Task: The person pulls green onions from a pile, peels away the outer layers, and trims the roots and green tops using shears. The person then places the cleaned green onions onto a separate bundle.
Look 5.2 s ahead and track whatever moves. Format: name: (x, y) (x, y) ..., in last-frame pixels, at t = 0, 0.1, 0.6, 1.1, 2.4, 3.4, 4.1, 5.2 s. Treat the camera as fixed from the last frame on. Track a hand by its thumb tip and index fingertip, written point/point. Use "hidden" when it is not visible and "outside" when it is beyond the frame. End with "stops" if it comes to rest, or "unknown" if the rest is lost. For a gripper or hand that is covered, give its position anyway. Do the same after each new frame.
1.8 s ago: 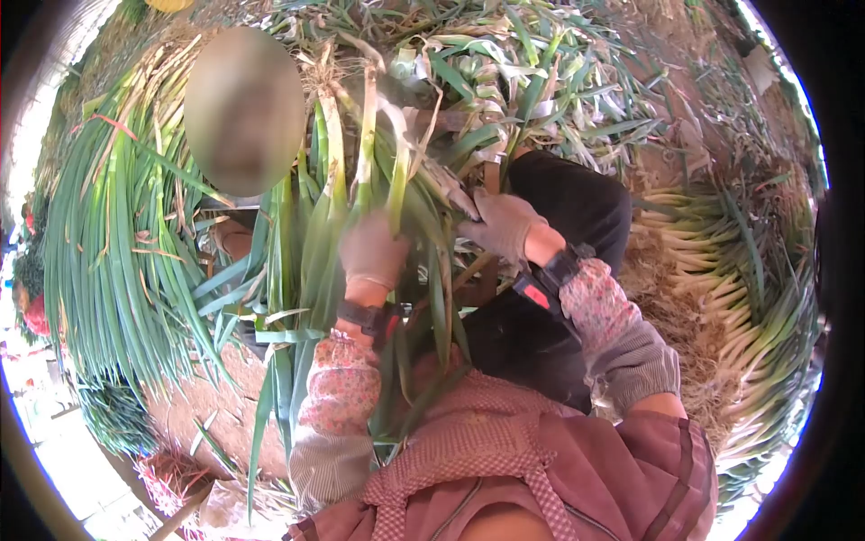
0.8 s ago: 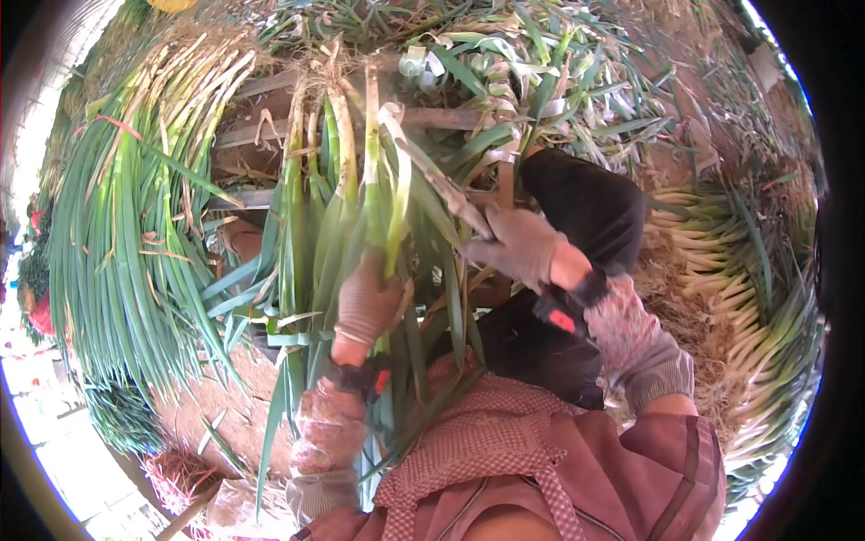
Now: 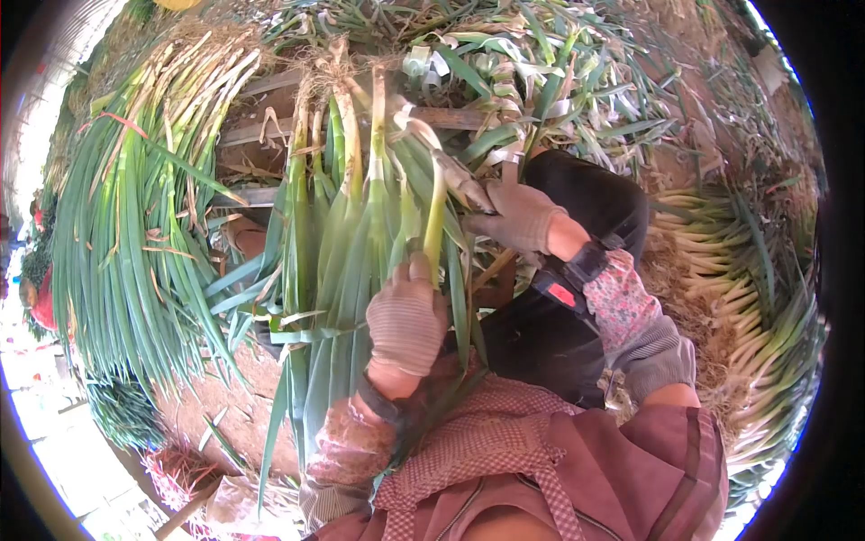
metal shears: (459, 181) (478, 172) (510, 160) (461, 212) (413, 138) (487, 161) (468, 131) (447, 159)
thin curved green onion: (431, 257) (445, 243) (480, 217) (478, 232) stops
straight green onion: (377, 189) (377, 189) (377, 189) (374, 177) (372, 182) (422, 178) (423, 198) (444, 178)
long slender green onion: (419, 179) (419, 179) (419, 179) (419, 179) (419, 179) (419, 179) (419, 179) (401, 154)
left hand: (432, 292)/(421, 261) (448, 280)/(437, 252) (477, 253)/(473, 231) (389, 201)/(373, 192) (394, 206)/(370, 197) (436, 189)/(427, 184) (439, 210)/(430, 196) (413, 162)/(392, 161)
right hand: (474, 222)/(502, 211) (495, 219)/(517, 205) (518, 193)/(539, 185) (482, 252)/(492, 228) (423, 166)/(447, 158) (488, 210)/(513, 198) (463, 161)/(491, 165) (477, 187)/(497, 174)

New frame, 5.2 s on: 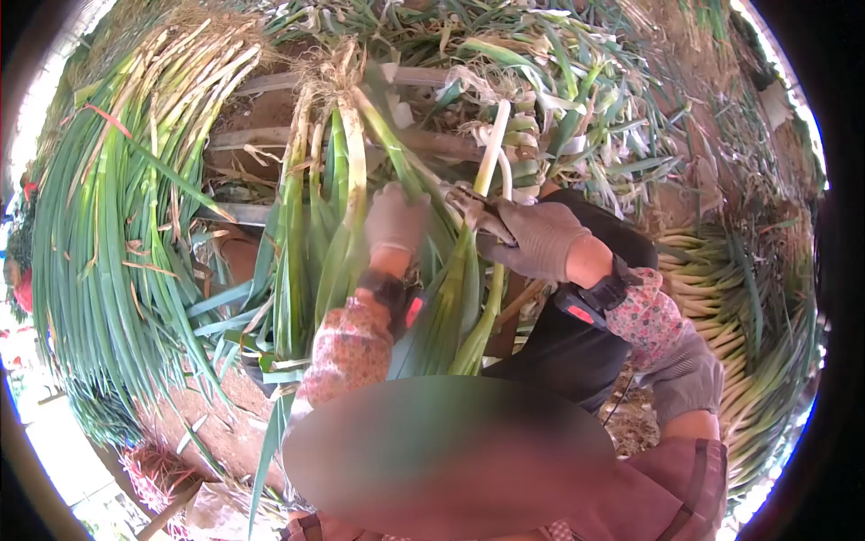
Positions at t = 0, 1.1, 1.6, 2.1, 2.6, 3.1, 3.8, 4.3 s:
metal shears: (468, 208) (454, 187) (400, 115) (422, 127) (409, 115) (439, 240) (436, 320) (424, 301)
long slender green onion: (412, 189) (413, 196) (401, 184) (413, 184) (445, 182) (422, 196) stops
thick green onion: (354, 219) (354, 219) (354, 219) (354, 219) (354, 219) (362, 241) (358, 279) (360, 261)
left hand: (423, 198)/(399, 192) (432, 206)/(412, 193) (431, 205)/(410, 195) (439, 205)/(424, 190) (468, 215)/(445, 189) (357, 246)/(343, 227) (347, 294)/(333, 284) (373, 285)/(341, 266)
right hand: (498, 246)/(518, 230) (484, 215)/(498, 192) (413, 137)/(431, 119) (438, 155)/(463, 141) (418, 151)/(442, 134) (462, 279)/(482, 254) (468, 361)/(456, 334) (454, 337)/(453, 310)

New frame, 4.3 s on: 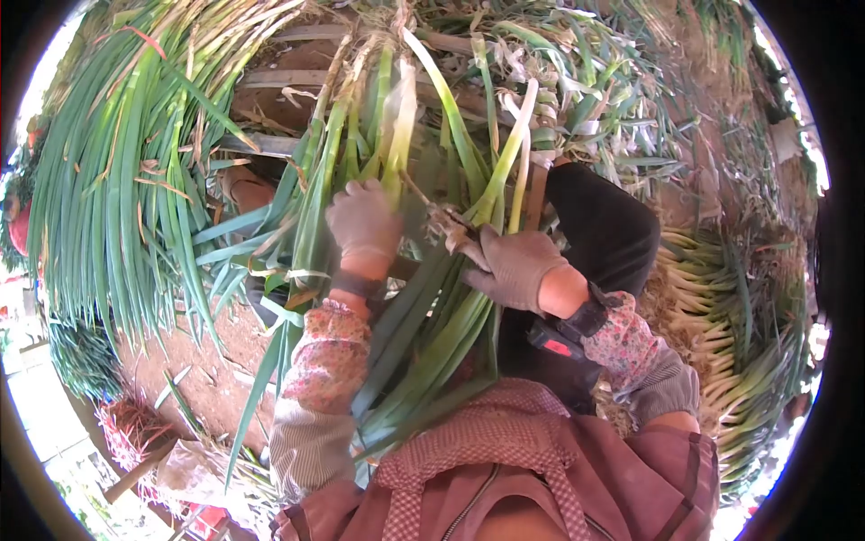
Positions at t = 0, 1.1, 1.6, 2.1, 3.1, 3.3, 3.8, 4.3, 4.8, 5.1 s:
metal shears: (450, 227) (440, 135) (492, 176) (474, 107) (525, 96) (526, 108) (476, 111) (439, 83) (463, 48) (450, 124)
thick green onion: (391, 187) (386, 181) (409, 175) (424, 210) (456, 170) (471, 197) (471, 180) (446, 204) stops
green onion with loose leaf: (374, 151) (374, 151) (374, 151) (374, 151) (374, 151) (374, 151) (374, 151) (380, 111) (405, 143) (407, 149)
left hand: (396, 216)/(368, 194) (403, 204)/(373, 183) (422, 186)/(400, 171) (406, 202)/(401, 193) (468, 184)/(454, 174) (483, 203)/(459, 190) (474, 193)/(450, 189) (401, 125)/(376, 108) (413, 158)/(386, 143) (417, 163)/(387, 152)
right hand: (477, 263)/(475, 242) (452, 172)/(445, 149) (512, 229)/(526, 204) (482, 135)/(504, 131) (520, 134)/(543, 141) (522, 143)/(545, 149) (487, 141)/(507, 137) (451, 105)/(471, 101) (467, 71)/(475, 58) (463, 154)/(463, 130)

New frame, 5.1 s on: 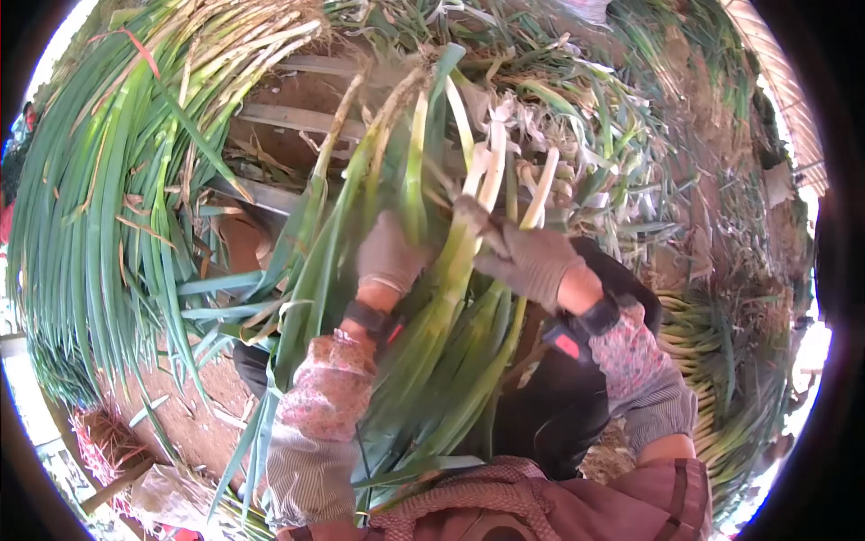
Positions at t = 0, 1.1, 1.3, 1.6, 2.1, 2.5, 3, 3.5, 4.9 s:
metal shears: (473, 216) (461, 136) (457, 134) (459, 172) (467, 137) (446, 170) (424, 279) (424, 295) (429, 219)
green onion with loose leaf: (414, 216) (411, 229) (410, 235) (410, 253) (428, 270) (424, 276) (408, 258) stops
small thin green onion: (370, 196) (370, 196) (370, 196) (370, 196) (370, 196) (370, 196) (362, 224) (372, 234) (380, 224)
left hand: (428, 246)/(395, 229) (422, 257)/(399, 232) (421, 266)/(397, 238) (420, 293)/(397, 264) (435, 313)/(414, 283) (418, 304)/(406, 283) (369, 244)/(355, 243) (386, 249)/(365, 236) (370, 247)/(357, 238)
right hand: (485, 257)/(485, 222) (458, 169)/(472, 153) (454, 165)/(467, 152) (459, 203)/(488, 200) (464, 163)/(492, 161) (448, 203)/(464, 187) (450, 322)/(456, 298) (449, 337)/(443, 306) (438, 255)/(457, 233)

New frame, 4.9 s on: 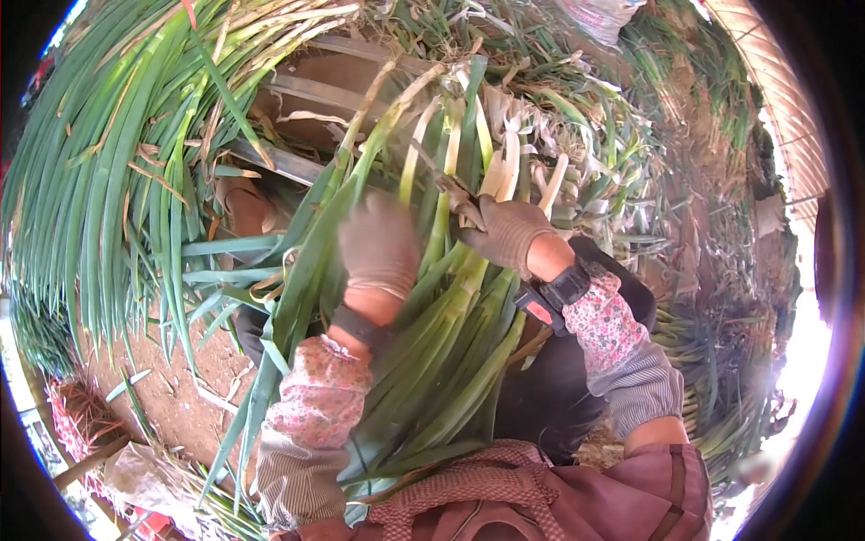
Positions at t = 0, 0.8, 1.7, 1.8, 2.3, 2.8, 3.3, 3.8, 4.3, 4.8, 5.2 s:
metal shears: (457, 197) (463, 194) (455, 137) (458, 141) (431, 188) (404, 207) (427, 228) (409, 241) (394, 197) (390, 164) (383, 132)
long green onion: (351, 189) (385, 187) (387, 209) (386, 209) (372, 217) stops
green onion with dry brown skin: (342, 156) (342, 156) (342, 156) (342, 156) (342, 156) (294, 142) (353, 185) (340, 189) (332, 191) (335, 192) (335, 204)
left hand: (398, 218)/(385, 209) (386, 204)/(365, 198) (387, 235)/(377, 230) (386, 240)/(375, 235) (350, 206)/(332, 195) (301, 163)/(275, 152) (348, 197)/(341, 185) (328, 197)/(323, 188) (346, 210)/(324, 201) (349, 226)/(328, 220) (351, 238)/(335, 228)
right hand: (465, 231)/(480, 215) (475, 227)/(496, 214) (460, 165)/(459, 145) (461, 175)/(463, 156) (443, 218)/(464, 206) (428, 240)/(427, 223) (450, 267)/(449, 247) (433, 284)/(436, 256) (410, 223)/(429, 205) (403, 193)/(421, 182) (393, 161)/(415, 156)

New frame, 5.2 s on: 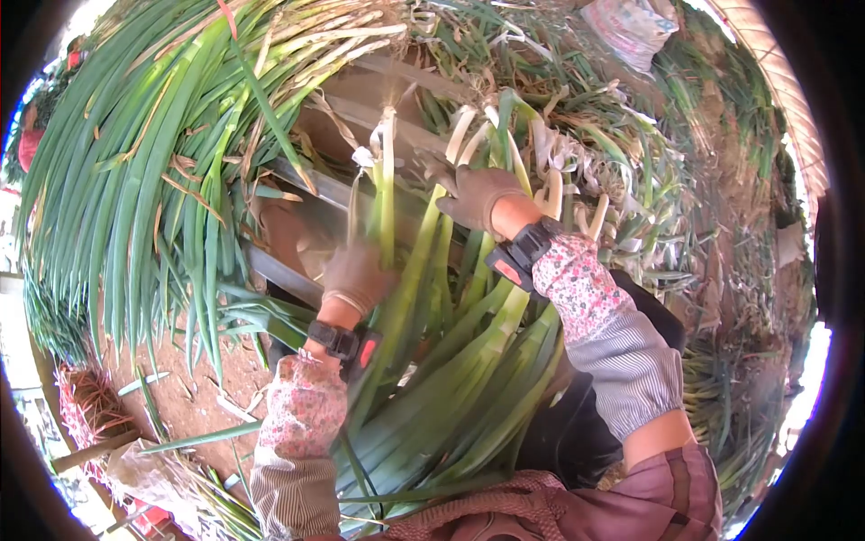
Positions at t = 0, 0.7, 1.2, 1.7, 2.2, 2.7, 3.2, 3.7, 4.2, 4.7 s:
metal shears: (435, 169) (476, 185) (472, 185) (577, 209) (676, 345) hidden hidden hidden hidden hidden
green onion with loose leaf: (484, 264) (484, 264) (484, 264) (484, 264) (484, 264) (484, 264) (484, 264) (484, 264) (519, 269) (510, 241)
long green onion: (423, 241) (423, 241) (423, 241) (423, 241) (423, 241) (423, 241) (423, 241) (433, 242) (428, 234) (441, 214)
green onion with dry brown skin: (387, 243) (403, 251) (404, 253) (350, 231) (290, 192) (187, 132) (347, 209) (426, 230) (417, 221) (430, 203)
left hand: (396, 274)/(379, 262) (402, 284)/(386, 273) (402, 283)/(386, 273) (355, 253)/(342, 238) (289, 212)/(285, 193) (204, 156)/(162, 149) (345, 227)/(345, 226) (450, 257)/(408, 231) (431, 255)/(409, 236) (454, 243)/(434, 220)
right hand: (445, 200)/(465, 195) (487, 217)/(486, 193) (485, 220)/(484, 199) (581, 260)/(585, 224) (673, 359)/(677, 348) (607, 413)/(610, 409) (597, 416)/(599, 413) (688, 360)/(694, 352) (507, 243)/(514, 214) (492, 219)/(491, 226)

